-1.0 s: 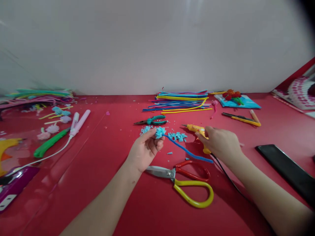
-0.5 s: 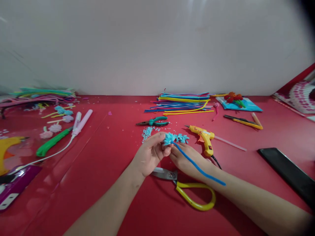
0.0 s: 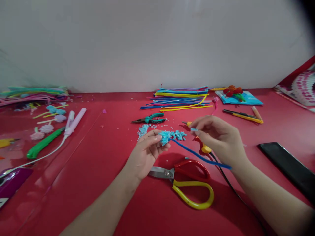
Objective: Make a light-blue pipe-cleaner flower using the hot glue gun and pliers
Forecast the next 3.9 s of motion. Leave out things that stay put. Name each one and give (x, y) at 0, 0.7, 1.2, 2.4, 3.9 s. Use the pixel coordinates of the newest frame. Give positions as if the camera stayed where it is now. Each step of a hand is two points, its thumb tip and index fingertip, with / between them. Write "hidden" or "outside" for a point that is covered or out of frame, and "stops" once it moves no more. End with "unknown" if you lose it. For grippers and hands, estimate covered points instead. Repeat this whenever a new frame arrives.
light-blue pipe-cleaner flower with blue stem: (165, 138) (172, 147) (174, 152) (173, 151) (173, 141)
small light-blue pipe-cleaner petal: (194, 130) (184, 140) (179, 150) hidden hidden
left hand: (162, 137)/(162, 134) (170, 141)/(170, 145) (175, 145)/(175, 151) (174, 144)/(174, 150) (176, 148)/(170, 140)
right hand: (196, 132)/(199, 132) (184, 143)/(183, 137) (181, 148)/(179, 150) (183, 148)/(178, 147) (182, 143)/(183, 147)

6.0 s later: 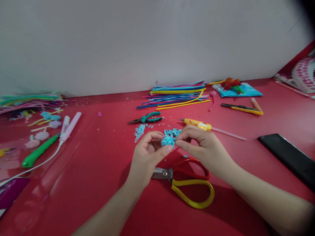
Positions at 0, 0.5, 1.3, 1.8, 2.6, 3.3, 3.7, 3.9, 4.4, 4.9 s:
light-blue pipe-cleaner flower with blue stem: (168, 141) (169, 141) (171, 148) (171, 148) (170, 148) (171, 151) (159, 134) (158, 134) (156, 133) (153, 135)
yellow hot glue gun: (200, 125) (200, 125) (200, 125) (200, 125) (200, 125) (200, 125) (200, 125) (200, 125) (199, 128) (204, 107)
left hand: (172, 147)/(164, 141) (172, 148)/(164, 140) (170, 155)/(168, 148) (170, 154)/(168, 148) (170, 154)/(168, 149) (169, 157)/(169, 151) (159, 137)/(154, 134) (156, 135)/(153, 132) (156, 135)/(153, 127) (156, 135)/(152, 130)
right hand: (178, 142)/(180, 148) (180, 140)/(182, 146) (178, 152)/(179, 153) (178, 153)/(179, 153) (178, 151)/(178, 152) (188, 150)/(184, 149) (197, 125)/(197, 127) (204, 129)/(203, 127) (198, 131)/(210, 138) (206, 116)/(205, 119)

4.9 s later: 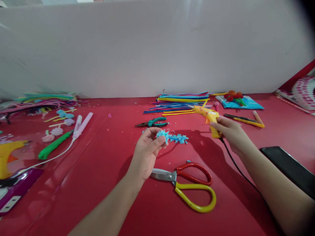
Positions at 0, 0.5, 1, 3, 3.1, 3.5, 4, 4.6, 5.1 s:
light-blue pipe-cleaner flower with blue stem: (163, 137) (159, 136) (161, 138) (161, 136) (161, 135) (153, 128) (150, 128) (153, 129) (158, 132)
yellow hot glue gun: (210, 115) (197, 137) (190, 150) (208, 125) (206, 129) stops
left hand: (166, 137)/(162, 132) (157, 130)/(156, 138) (158, 132)/(158, 141) (160, 133)/(157, 137) (159, 133)/(157, 136) (149, 129)/(150, 129) (146, 129)/(148, 129) (148, 129)/(149, 130) (156, 132)/(155, 131)
right hand: (210, 124)/(209, 126) (197, 152)/(194, 152) (190, 160)/(194, 165) (204, 131)/(209, 139) (203, 132)/(210, 141) (190, 152)/(188, 153) (173, 142)/(172, 144) (175, 140)/(177, 142) (180, 141)/(179, 143)

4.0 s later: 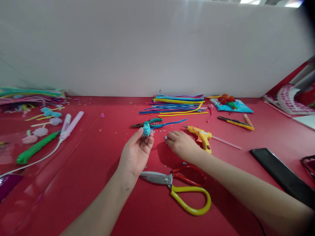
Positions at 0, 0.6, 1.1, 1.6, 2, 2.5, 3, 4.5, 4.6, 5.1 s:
light-blue pipe-cleaner flower with blue stem: (147, 130) (149, 131) (155, 134) (166, 140) stops
left hand: (142, 130)/(144, 130) (145, 131)/(146, 132) (153, 134)/(152, 133) (170, 145)/(163, 137) (171, 148)/(166, 138) (171, 149)/(167, 139) (170, 146)/(165, 138) (170, 144)/(165, 143) (170, 144)/(165, 143) (170, 148)/(166, 139)
right hand: (169, 144)/(168, 146) (172, 142)/(173, 144) (177, 144)/(176, 145) (180, 144)/(182, 149) (180, 146)/(182, 151) (178, 145)/(181, 149) (179, 143)/(177, 148) (174, 144)/(175, 148) (175, 145)/(175, 148) (177, 145)/(176, 148)

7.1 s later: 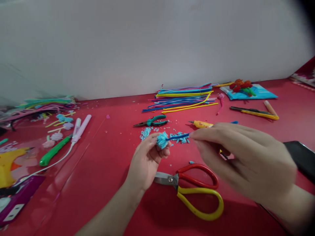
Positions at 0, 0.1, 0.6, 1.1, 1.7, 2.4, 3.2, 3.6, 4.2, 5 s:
light-blue pipe-cleaner flower with blue stem: (162, 140) (162, 140) (170, 153) (171, 155) (169, 147) (169, 145) (171, 145) (175, 145) (192, 143) (175, 146)
left hand: (157, 138)/(163, 140) (156, 137)/(161, 143) (169, 144)/(168, 157) (170, 144)/(171, 159) (164, 140)/(169, 147) (169, 151)/(169, 141) (168, 154)/(166, 138) (171, 160)/(165, 138) (171, 149)/(175, 155) (177, 154)/(181, 155)
right hand: (202, 143)/(194, 144) (208, 140)/(199, 145) (180, 149)/(174, 148) (180, 150)/(179, 153) (182, 145)/(181, 146) (181, 147)/(179, 150) (189, 139)/(179, 137) (186, 142)/(182, 145) (188, 150)/(186, 151) (182, 154)/(180, 156)

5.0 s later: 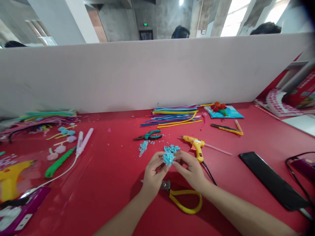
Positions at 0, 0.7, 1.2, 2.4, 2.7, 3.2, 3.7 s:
light-blue pipe-cleaner flower with blue stem: (168, 158) (175, 167) (172, 155) (171, 168) (165, 160) (164, 160) (168, 161)
left hand: (170, 163)/(173, 165) (171, 169)/(173, 172) (161, 157)/(164, 167) (171, 174)/(168, 152) (161, 160)/(169, 151) (160, 158)/(169, 151) (169, 166)/(163, 149)
right hand: (173, 164)/(172, 165) (170, 169)/(173, 174) (173, 163)/(174, 166) (181, 167)/(173, 160) (179, 167)/(176, 168) (178, 168)/(176, 171) (179, 163)/(176, 162)

